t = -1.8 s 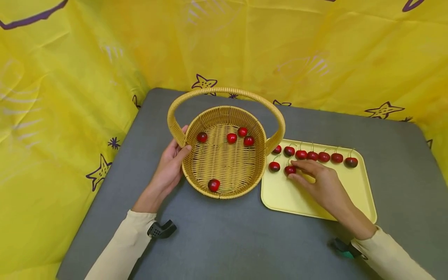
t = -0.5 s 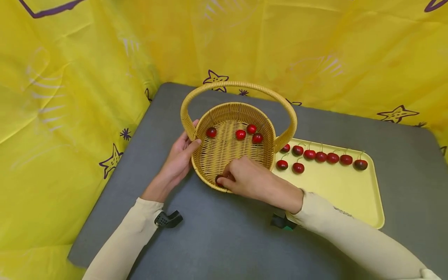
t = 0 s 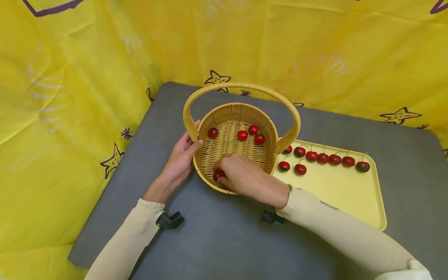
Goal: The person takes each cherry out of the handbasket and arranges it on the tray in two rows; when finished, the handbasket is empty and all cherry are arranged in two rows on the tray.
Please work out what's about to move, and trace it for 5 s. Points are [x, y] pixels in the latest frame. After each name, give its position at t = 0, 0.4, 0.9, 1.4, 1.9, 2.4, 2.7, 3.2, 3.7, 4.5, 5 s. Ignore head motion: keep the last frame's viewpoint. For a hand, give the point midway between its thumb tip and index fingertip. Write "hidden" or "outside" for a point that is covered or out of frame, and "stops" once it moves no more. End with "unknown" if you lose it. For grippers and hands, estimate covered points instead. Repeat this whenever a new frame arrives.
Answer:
red cherry: [219, 175] [219, 171] [218, 166] [214, 168] [220, 165] [286, 177] [321, 172] [321, 176] [317, 179] stops
right hand: [216, 180] [215, 174] [212, 172] [210, 176] [213, 173] [282, 183] [319, 178] [320, 180] [315, 183] stops

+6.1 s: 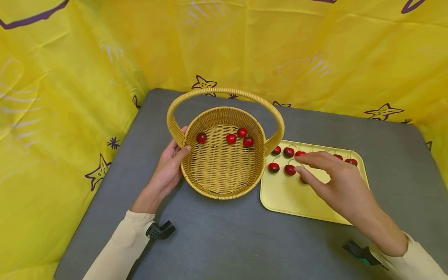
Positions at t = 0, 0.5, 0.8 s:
right hand: [295, 168] [235, 156] [219, 136]

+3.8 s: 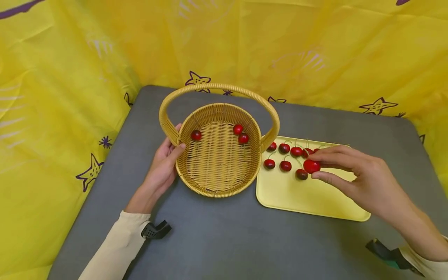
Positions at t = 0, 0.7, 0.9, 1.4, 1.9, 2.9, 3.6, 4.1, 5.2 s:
red cherry: [311, 166] [320, 172] [319, 175] stops
right hand: [310, 172] [321, 177] [319, 179] [318, 180] [317, 178] [319, 178] [322, 172] [282, 164] [192, 127]

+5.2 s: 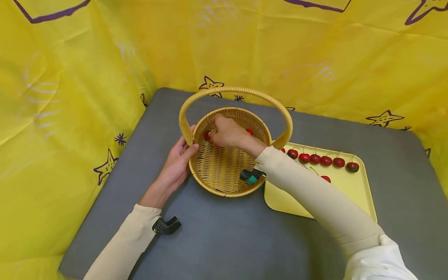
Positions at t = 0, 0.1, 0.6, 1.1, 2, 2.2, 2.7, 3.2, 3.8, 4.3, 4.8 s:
red cherry: [209, 135] [211, 132] [218, 130] [212, 139] [214, 146] [212, 147] [212, 146] [211, 146] [266, 174] [337, 169] [343, 178]
right hand: [206, 128] [208, 126] [221, 128] [209, 137] [208, 153] [207, 155] [207, 154] [206, 154] [261, 183] [338, 176] [345, 182]

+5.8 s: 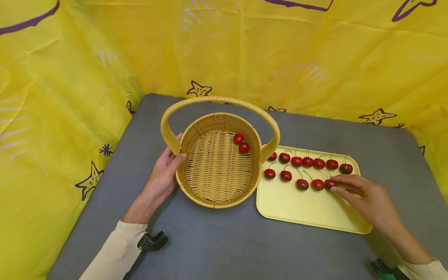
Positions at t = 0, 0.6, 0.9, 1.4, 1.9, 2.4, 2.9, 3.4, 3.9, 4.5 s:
red cherry: [244, 148] [244, 148] [244, 148] [244, 148] [244, 148] [236, 148] [229, 149] [225, 154] [223, 159] [222, 169]
red cherry: [239, 138] [239, 138] [239, 138] [239, 138] [239, 138] [228, 143] [219, 147] [190, 162] stops
right hand: [332, 188] [333, 187] [336, 183] [329, 175] [245, 165] [236, 150] [227, 148] [224, 154] [217, 162] [215, 171]

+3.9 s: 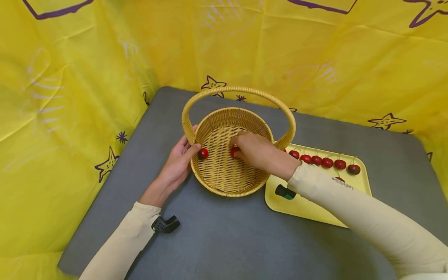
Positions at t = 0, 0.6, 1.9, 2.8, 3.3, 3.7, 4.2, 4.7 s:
red cherry: [235, 152] [234, 161] [229, 168] [248, 175] [355, 172] [362, 185] [352, 185] [351, 187]
right hand: [230, 155] [228, 163] [224, 175] [244, 185] [353, 175] [362, 189] [352, 189] [352, 190]

